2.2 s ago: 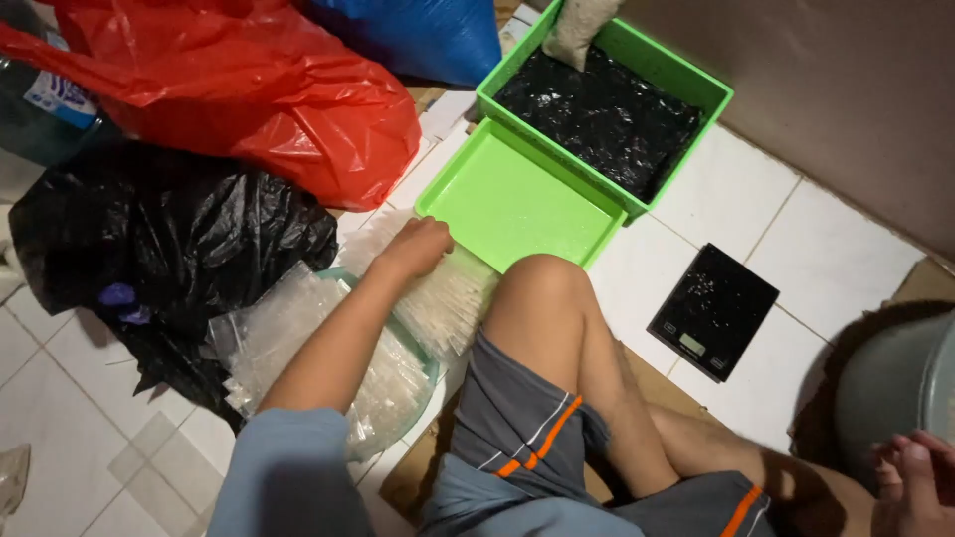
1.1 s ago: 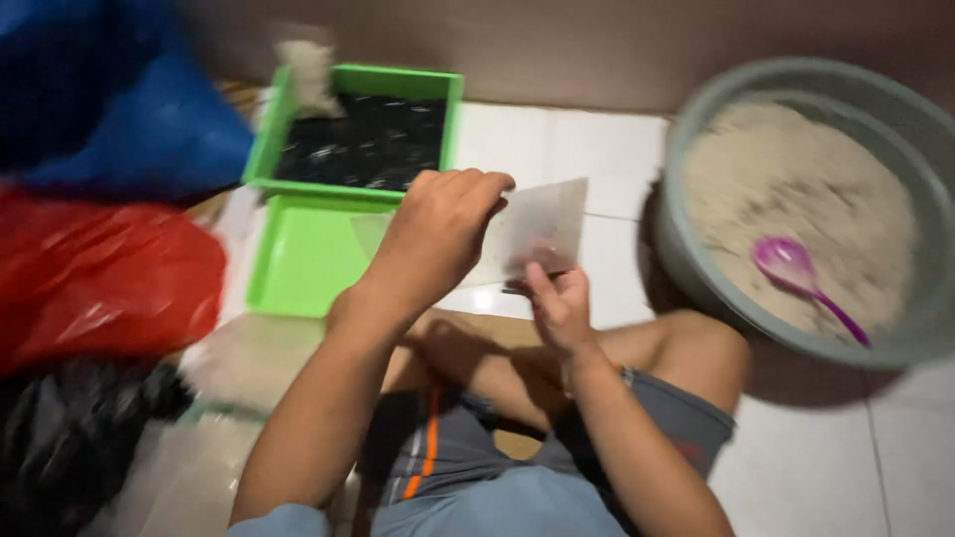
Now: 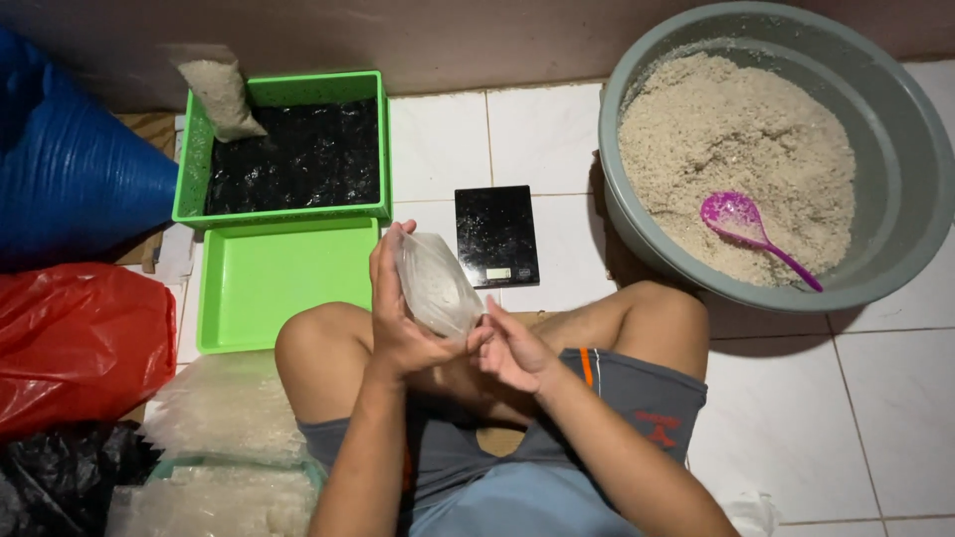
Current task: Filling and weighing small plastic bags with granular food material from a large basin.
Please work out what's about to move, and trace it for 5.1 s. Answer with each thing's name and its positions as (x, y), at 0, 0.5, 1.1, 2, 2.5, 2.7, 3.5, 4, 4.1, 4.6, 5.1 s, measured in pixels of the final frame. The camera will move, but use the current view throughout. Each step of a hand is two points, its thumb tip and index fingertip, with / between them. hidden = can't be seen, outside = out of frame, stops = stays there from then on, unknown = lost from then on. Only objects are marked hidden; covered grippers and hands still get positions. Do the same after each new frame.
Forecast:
small clear plastic bag: (437, 286) (583, 255) (722, 213) (704, 173) (690, 174) (691, 175) (698, 172) (730, 171) (727, 172) (719, 171) (714, 170)
pink plastic scoop: (749, 230) (749, 230) (749, 230) (750, 222) (738, 229) (765, 233) (731, 236) (829, 167) (805, 160) (840, 193) (761, 264)
left hand: (497, 334)/(395, 224) (604, 311)/(577, 206) (743, 256)/(742, 165) (710, 218)/(708, 132) (704, 217)/(685, 127) (710, 215)/(687, 129) (712, 222)/(684, 123) (739, 222)/(705, 117) (742, 220)/(704, 116) (734, 221)/(694, 117) (729, 217)/(687, 121)
right hand: (492, 296)/(483, 324) (610, 259)/(639, 217) (795, 196)/(796, 196) (754, 245)/(796, 215) (754, 248)/(765, 272) (785, 255)/(802, 272) (751, 255)/(747, 262) (860, 208)/(859, 200) (834, 200)/(840, 191) (886, 230)/(887, 228) (783, 272)/(788, 280)

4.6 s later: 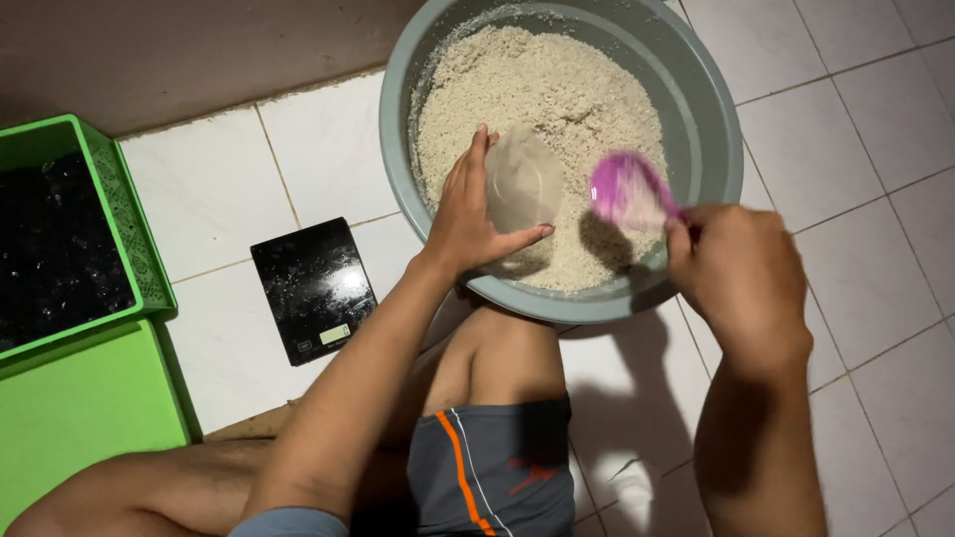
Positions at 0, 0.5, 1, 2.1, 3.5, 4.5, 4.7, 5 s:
pink plastic scoop: (637, 195) (587, 266) (558, 247) (560, 173) (561, 244) (503, 202) (512, 191) (639, 162)
left hand: (551, 232)/(480, 126) (545, 229)/(474, 131) (546, 232)/(472, 130) (543, 228)/(464, 122) (540, 224)/(461, 126) (530, 229)/(467, 125) (540, 231)/(469, 123) (541, 226)/(470, 125)
right hand: (682, 234)/(683, 227) (607, 274)/(614, 276) (575, 265)/(575, 270) (607, 211)/(611, 219) (584, 257)/(586, 262) (546, 228)/(557, 219) (569, 212)/(581, 235) (709, 213)/(712, 188)

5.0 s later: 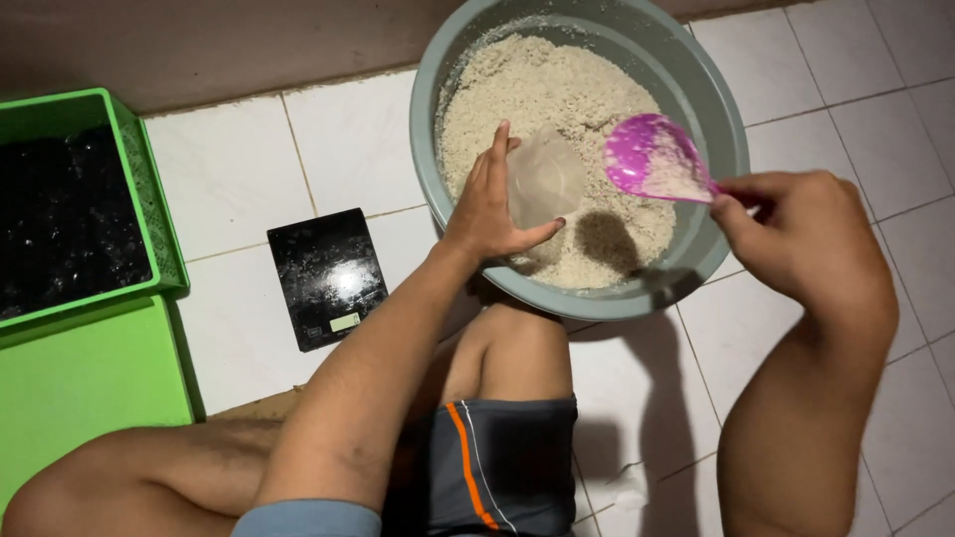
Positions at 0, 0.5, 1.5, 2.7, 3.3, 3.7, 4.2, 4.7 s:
pink plastic scoop: (664, 164) (587, 234) (664, 188) (568, 240) (656, 204) (567, 183) (673, 215) (612, 262)
right hand: (728, 212)/(730, 191) (611, 275)/(613, 265) (716, 236)/(715, 219) (581, 256)/(580, 253) (695, 251)/(694, 238) (601, 225)/(603, 220) (719, 252)/(713, 244) (639, 279)/(637, 275)

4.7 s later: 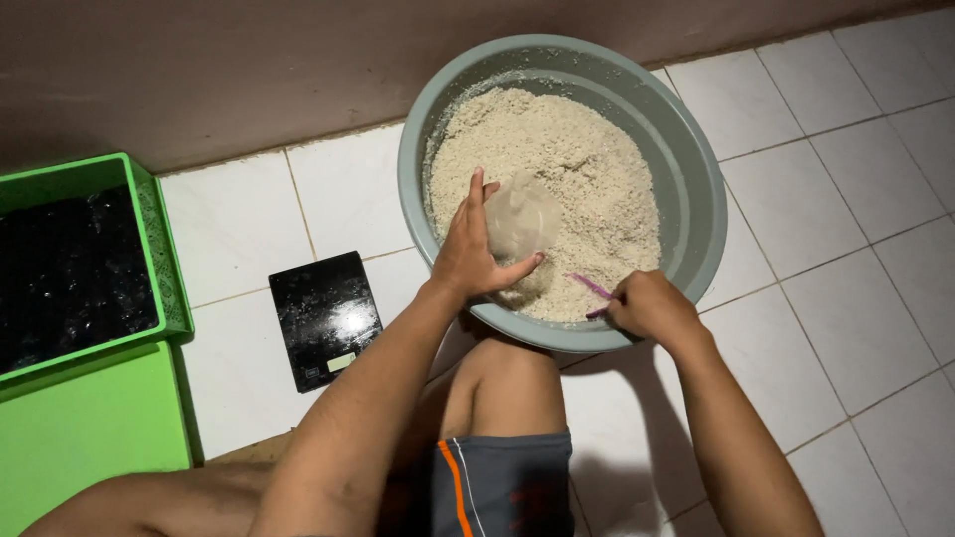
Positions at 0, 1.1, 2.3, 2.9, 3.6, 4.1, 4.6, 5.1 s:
pink plastic scoop: (594, 294) (612, 203) (608, 206) (592, 269) (626, 246) (539, 214) (620, 222) (559, 266)
right hand: (620, 309)/(620, 305) (646, 257)/(651, 244) (638, 257)/(641, 240) (617, 302)/(622, 297) (660, 292)/(661, 280) (564, 258)/(565, 246) (658, 267)/(660, 253) (586, 285)/(585, 278)

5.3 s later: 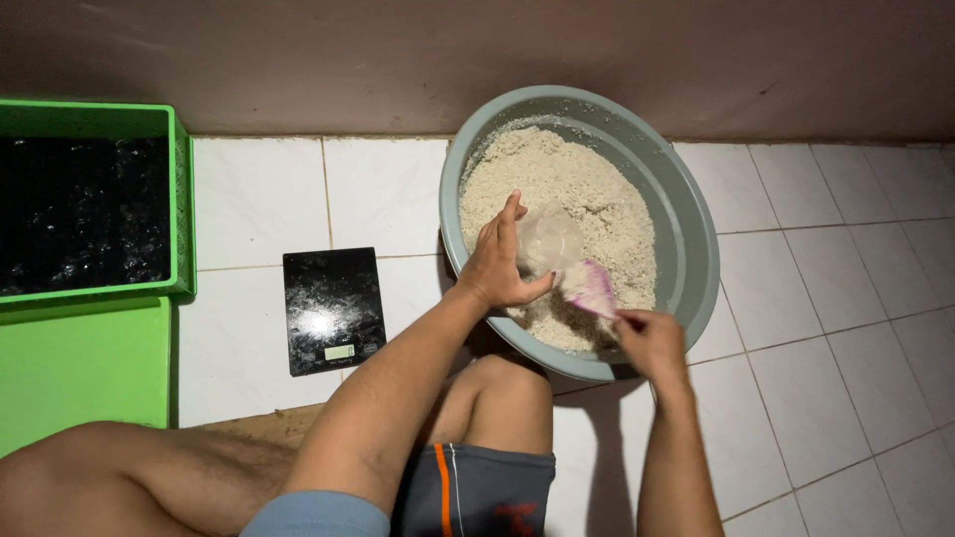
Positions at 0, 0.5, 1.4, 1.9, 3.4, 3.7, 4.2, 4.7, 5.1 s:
small clear plastic bag: (548, 240) (550, 241) (514, 261) (547, 242) (316, 282) (320, 281) (323, 283) (321, 300) (321, 303)
pink plastic scoop: (592, 292) (598, 248) (560, 291) stops
left hand: (549, 275)/(514, 192) (548, 275)/(515, 194) (509, 225)/(519, 216) (518, 203)/(524, 197) (268, 294)/(272, 281) (273, 287)/(273, 274) (275, 290)/(279, 284) (273, 311)/(276, 305) (274, 314)/(276, 299)
right hand: (619, 329)/(619, 320) (622, 292)/(621, 277) (531, 288)/(544, 282) (608, 254)/(611, 254) (351, 296)/(352, 279) (351, 295)/(353, 277) (361, 290)/(355, 288) (357, 307)/(350, 303) (353, 315)/(352, 294)

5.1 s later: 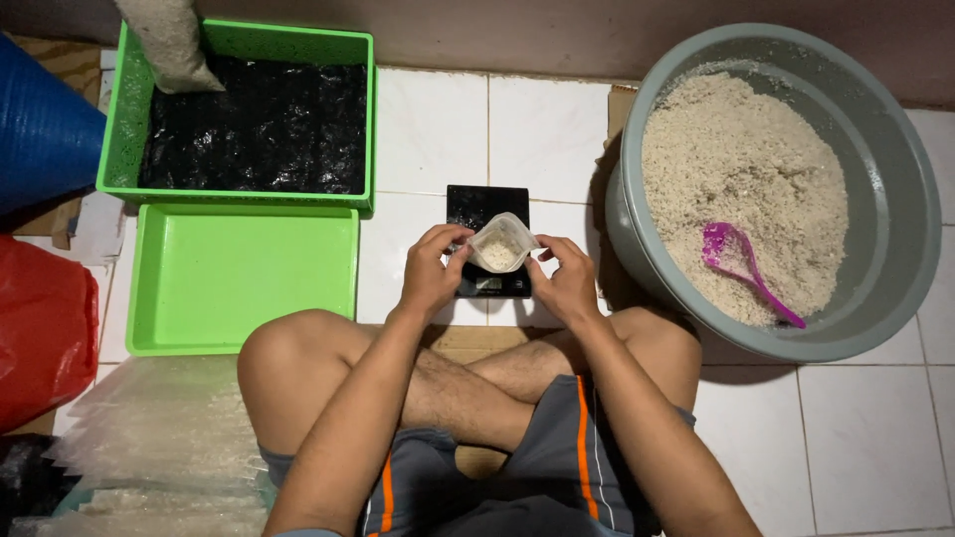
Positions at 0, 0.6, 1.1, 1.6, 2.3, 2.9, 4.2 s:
pink plastic scoop: (742, 265) (742, 265) (742, 265) (742, 265) (744, 268) (731, 214) (752, 281)
left hand: (469, 249)/(473, 235) (466, 248)/(471, 243) (470, 258)/(470, 241) (440, 258)/(433, 228) (417, 237)/(421, 242) (429, 241)/(424, 243) (456, 275)/(451, 234)
right hand: (531, 261)/(534, 241) (536, 256)/(531, 254) (529, 271)/(534, 245) (761, 257)/(758, 262) (765, 305)/(777, 306) (769, 244)/(756, 226) (783, 314)/(775, 311)

